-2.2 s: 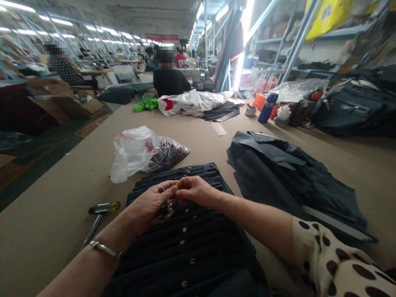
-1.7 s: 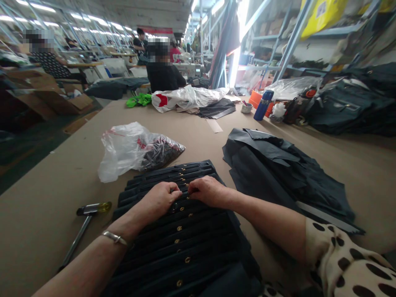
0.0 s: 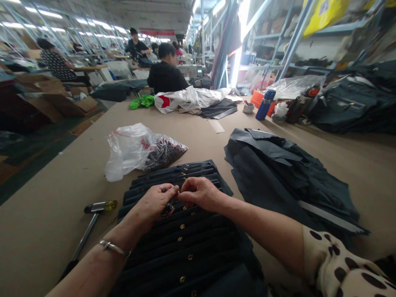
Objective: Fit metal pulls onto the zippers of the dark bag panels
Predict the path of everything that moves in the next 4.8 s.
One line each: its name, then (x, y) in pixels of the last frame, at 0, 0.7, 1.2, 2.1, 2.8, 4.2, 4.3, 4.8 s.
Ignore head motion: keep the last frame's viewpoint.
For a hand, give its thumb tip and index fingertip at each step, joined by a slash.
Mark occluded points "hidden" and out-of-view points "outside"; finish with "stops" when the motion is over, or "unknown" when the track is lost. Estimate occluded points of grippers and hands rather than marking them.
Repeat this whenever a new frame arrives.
handful of zipper pulls: (168, 210) hidden hidden (169, 227) hidden hidden hidden hidden
dark zipper pull: (178, 193) (181, 202) (178, 201) (171, 192) stops
dark zipper pull: hidden hidden hidden hidden hidden (179, 206) (178, 213) (181, 223)
left hand: (184, 186)/(178, 197) (180, 204)/(176, 211) (175, 202)/(172, 209) (185, 204)/(180, 215) (188, 206)/(185, 214) (182, 220)/(183, 211) (179, 220)/(180, 219) (178, 223)/(174, 235)
right hand: (178, 198)/(182, 196) (189, 204)/(186, 207) (189, 202)/(187, 204) (192, 209)/(192, 210) (200, 209)/(195, 210) (176, 209)/(175, 207) (180, 214)/(176, 213) (188, 223)/(186, 225)

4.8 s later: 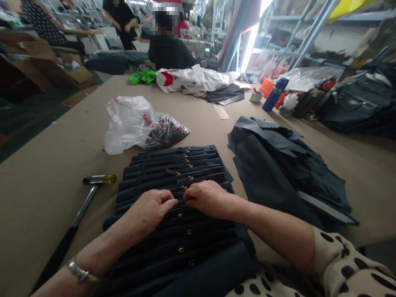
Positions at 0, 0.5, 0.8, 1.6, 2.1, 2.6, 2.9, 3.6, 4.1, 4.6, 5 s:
handful of zipper pulls: hidden hidden (155, 215) (158, 219) (158, 236) (151, 242) (149, 240) hidden hidden hidden (148, 229)
dark zipper pull: hidden hidden hidden (168, 193) (173, 205) (173, 207) (175, 213) (176, 211) (176, 211) (172, 213) hidden
left hand: (178, 201)/(173, 212) (176, 199)/(172, 208) (172, 190)/(168, 200) (168, 185)/(170, 199) (182, 204)/(179, 213) (174, 204)/(170, 219) (175, 212)/(170, 220) (172, 214)/(168, 222) (171, 215)/(168, 222) (167, 215)/(164, 222) (166, 192)/(168, 204)
right hand: (188, 202)/(186, 204) (187, 199)/(186, 200) (175, 204)/(172, 201) (171, 189)/(172, 193) (169, 204)/(177, 205) (180, 209)/(166, 206) (180, 216)/(176, 213) (188, 211)/(183, 214) (189, 212)/(182, 216) (185, 211)/(183, 213) (163, 228)/(158, 221)

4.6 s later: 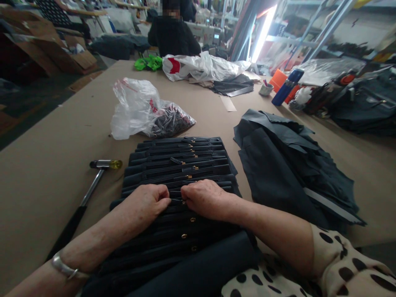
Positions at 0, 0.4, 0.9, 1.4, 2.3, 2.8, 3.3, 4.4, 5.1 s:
handful of zipper pulls: hidden (154, 212) (160, 220) (157, 240) hidden hidden hidden hidden hidden
left hand: (172, 201)/(168, 207) (173, 178)/(173, 190) (177, 184)/(180, 199) (182, 206)/(174, 218) (180, 209)/(175, 217) (179, 210)/(173, 218) (177, 211)/(171, 218) (176, 210)/(171, 218) (175, 208)/(169, 215)
right hand: (189, 199)/(186, 201) (169, 212)/(163, 205) (166, 224)/(166, 218) (192, 205)/(179, 205) (193, 207)/(189, 208) (193, 209)/(190, 212) (190, 209)/(191, 211) (191, 209)/(189, 211) (192, 207)/(189, 208)

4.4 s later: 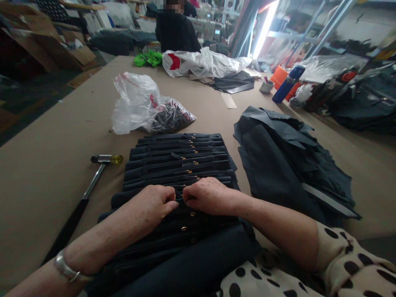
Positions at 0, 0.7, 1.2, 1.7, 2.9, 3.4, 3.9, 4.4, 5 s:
handful of zipper pulls: hidden hidden (158, 212) (162, 213) hidden hidden (157, 226) (157, 248) (158, 241)
dark zipper pull: (180, 199) (177, 196) hidden hidden (176, 191) stops
dark zipper pull: hidden hidden hidden hidden (192, 206) (188, 205) (183, 204) (177, 202) (177, 202)
dark zipper pull: hidden hidden hidden hidden hidden hidden hidden (179, 216) (181, 225)
left hand: (176, 203)/(171, 211) (175, 201)/(169, 208) (170, 169)/(179, 182) (173, 170)/(180, 187) (191, 205)/(186, 213) (187, 203)/(181, 212) (169, 176)/(172, 196) (181, 214)/(175, 227) (177, 226)/(170, 237)
right hand: (191, 202)/(189, 204) (192, 200)/(189, 202) (158, 227)/(159, 203) (163, 209)/(163, 205) (199, 209)/(198, 210) (199, 208)/(197, 209) (162, 233)/(160, 223) (185, 218)/(183, 220) (191, 226)/(191, 229)

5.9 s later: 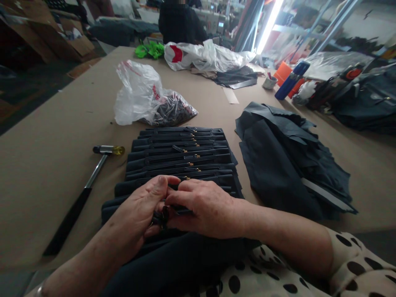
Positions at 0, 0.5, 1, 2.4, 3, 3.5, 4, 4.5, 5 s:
handful of zipper pulls: (162, 216) (163, 228) hidden hidden (163, 266) (160, 257) hidden hidden hidden
dark zipper pull: hidden (174, 206) (193, 232) hidden hidden hidden hidden hidden hidden
dark zipper pull: hidden hidden hidden hidden hidden hidden (183, 246) (187, 260) (186, 244)
left hand: (169, 178)/(176, 184) (179, 188)/(182, 203) (191, 232)/(182, 248) (184, 227)/(181, 233) (185, 219)/(188, 233) (162, 204)/(181, 205) (190, 249)/(188, 247) (182, 261)/(174, 275) (183, 245)/(178, 255)
right hand: (170, 222)/(169, 208) (174, 216)/(179, 209) (206, 234)/(199, 236) outside outside (155, 281)/(165, 258) (190, 252)/(185, 258) (207, 266)/(203, 266) (201, 245)/(195, 245)

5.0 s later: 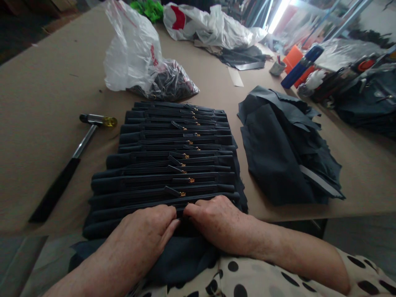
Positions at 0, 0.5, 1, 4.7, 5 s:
mallet with yellow and black head: (75, 159) (75, 159) (75, 159) hidden (248, 107)
left hand: (178, 218)/(173, 227) (176, 218)/(169, 230) (172, 222)/(162, 235) (160, 65)/(172, 106) (203, 103)/(196, 96)
right hand: (197, 219)/(191, 219) (197, 218)/(191, 214) (191, 216)/(192, 213) (188, 183)/(168, 160) (238, 139)/(226, 141)

